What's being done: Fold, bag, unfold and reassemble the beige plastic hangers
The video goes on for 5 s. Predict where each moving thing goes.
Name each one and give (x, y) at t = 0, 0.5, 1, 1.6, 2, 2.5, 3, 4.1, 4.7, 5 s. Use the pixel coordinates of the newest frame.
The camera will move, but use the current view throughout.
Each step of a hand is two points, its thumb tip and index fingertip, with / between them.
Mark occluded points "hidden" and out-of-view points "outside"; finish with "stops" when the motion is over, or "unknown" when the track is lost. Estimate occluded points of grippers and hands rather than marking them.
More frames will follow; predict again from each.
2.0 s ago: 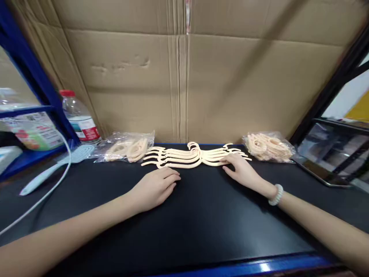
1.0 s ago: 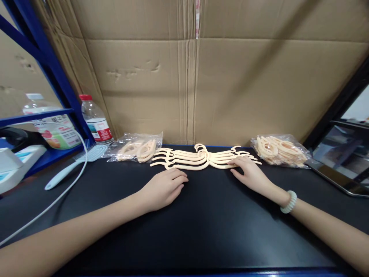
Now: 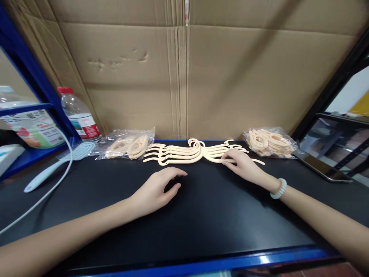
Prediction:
beige folding plastic hanger: (202, 156) (214, 140) (194, 157) (194, 156) (197, 160) (202, 188) (197, 187) (201, 185) (200, 185) (198, 183)
left hand: (179, 184)/(187, 177) (175, 168)/(172, 156) (182, 175)/(182, 169) (181, 173)/(177, 165) (178, 168)/(173, 157) (184, 172)/(181, 167) (187, 177)/(187, 169) (191, 187)/(195, 180) (186, 195)/(195, 186) (187, 196)/(194, 184)
right hand: (224, 161)/(224, 162) (237, 152)/(232, 149) (227, 169)/(219, 167) (230, 161)/(222, 151) (230, 161)/(224, 151) (227, 166)/(227, 153) (219, 186)/(205, 174) (220, 195)/(205, 177) (216, 193)/(205, 185) (217, 194)/(201, 186)

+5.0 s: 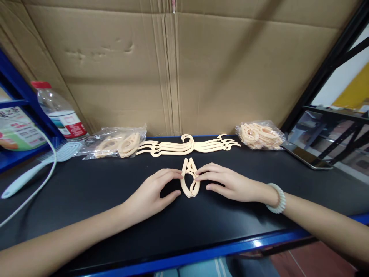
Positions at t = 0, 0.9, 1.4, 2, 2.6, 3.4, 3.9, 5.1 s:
beige folding plastic hanger: (190, 178) (187, 176) (185, 174) (184, 174) (183, 173) (183, 173) (183, 173) (173, 167)
beige folding plastic hanger: (193, 149) (193, 149) (193, 149) (193, 149) (193, 149) (194, 150) (194, 150) (204, 135)
left hand: (180, 192)/(187, 180) (178, 188)/(183, 177) (176, 185)/(180, 176) (175, 184)/(178, 175) (168, 178)/(177, 172) (168, 178)/(176, 172) (172, 182)/(183, 173) (173, 184)/(186, 171)
right hand: (208, 188)/(193, 181) (207, 186)/(194, 179) (208, 185)/(193, 176) (208, 187)/(192, 176) (216, 169)/(208, 166) (220, 155)/(215, 151) (220, 155)/(215, 153) (228, 143)/(227, 144)

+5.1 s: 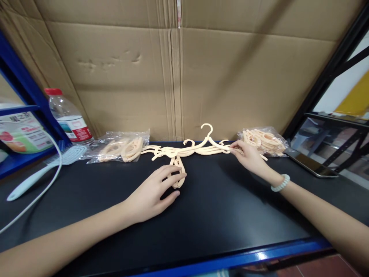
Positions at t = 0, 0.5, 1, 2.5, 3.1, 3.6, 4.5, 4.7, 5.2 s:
beige folding plastic hanger: (207, 140) (199, 147) (193, 151) (194, 193) (192, 187) (192, 184) (198, 175) stops
left hand: (176, 189)/(189, 176) (170, 165)/(169, 158) (173, 170)/(172, 160) (181, 178)/(177, 177) (183, 182)/(181, 177) (184, 184)/(184, 175) (179, 187)/(187, 180) (182, 195)/(188, 183) (183, 201)/(186, 194)
right hand: (231, 149)/(230, 149) (230, 153)/(225, 151) (226, 160)/(221, 160) (212, 173)/(218, 168) (209, 193)/(193, 180) (211, 199)/(198, 188) (210, 185)/(200, 175) (209, 192)/(196, 180) (208, 196)/(196, 184)

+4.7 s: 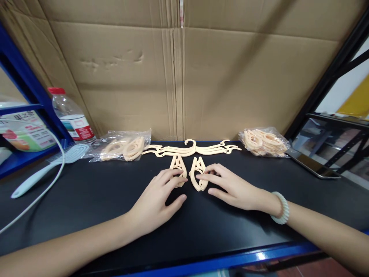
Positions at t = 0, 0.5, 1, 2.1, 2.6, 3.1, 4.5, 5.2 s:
beige folding plastic hanger: (195, 151) (195, 151) (195, 151) (195, 151) (195, 151) (195, 151) (195, 151) (200, 137)
left hand: (183, 194)/(189, 182) (184, 200)/(187, 193) (181, 197)/(185, 191) (180, 195)/(187, 183) (179, 193)/(187, 182) (179, 193)/(186, 183) (175, 190)/(183, 177) (167, 167)/(169, 161)
right hand: (210, 191)/(197, 179) (209, 196)/(197, 184) (211, 188)/(198, 178) (211, 190)/(198, 182) (211, 190)/(198, 183) (211, 190)/(200, 182) (227, 154)/(219, 149) (229, 147)/(229, 148)

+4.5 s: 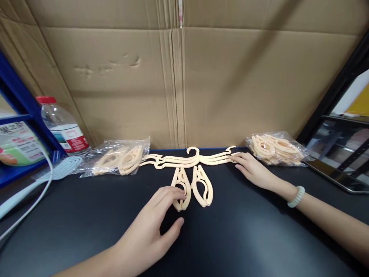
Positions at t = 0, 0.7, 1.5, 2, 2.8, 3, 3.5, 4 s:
beige folding plastic hanger: (198, 161) (205, 147) (192, 159) (195, 160) (200, 185) (203, 209) (199, 223) (201, 216)
left hand: (178, 217)/(187, 200) (167, 187)/(169, 179) (168, 183)/(166, 170) (170, 184)/(168, 174) (168, 183)/(166, 172) (175, 190)/(171, 192) (187, 206)/(185, 198) (189, 213)/(189, 194)
right hand: (236, 165)/(227, 159) (240, 158)/(239, 158) (235, 172)/(231, 167) (245, 166)/(233, 163) (238, 170)/(234, 161) (235, 178)/(232, 165) (226, 247)/(201, 219) (226, 255)/(200, 217)

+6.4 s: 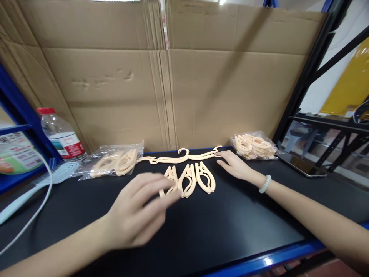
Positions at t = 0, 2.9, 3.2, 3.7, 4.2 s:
beige folding plastic hanger: (189, 158) (197, 140) (192, 143) (179, 159) (181, 162)
left hand: (161, 204)/(168, 195) (150, 195)/(146, 175) (152, 171)/(143, 159) (161, 181)/(159, 167) (160, 177)/(161, 171)
right hand: (218, 160)/(213, 155) (221, 151)/(220, 151) (220, 155)/(218, 153) (215, 166)/(210, 164) (224, 165)/(213, 165)

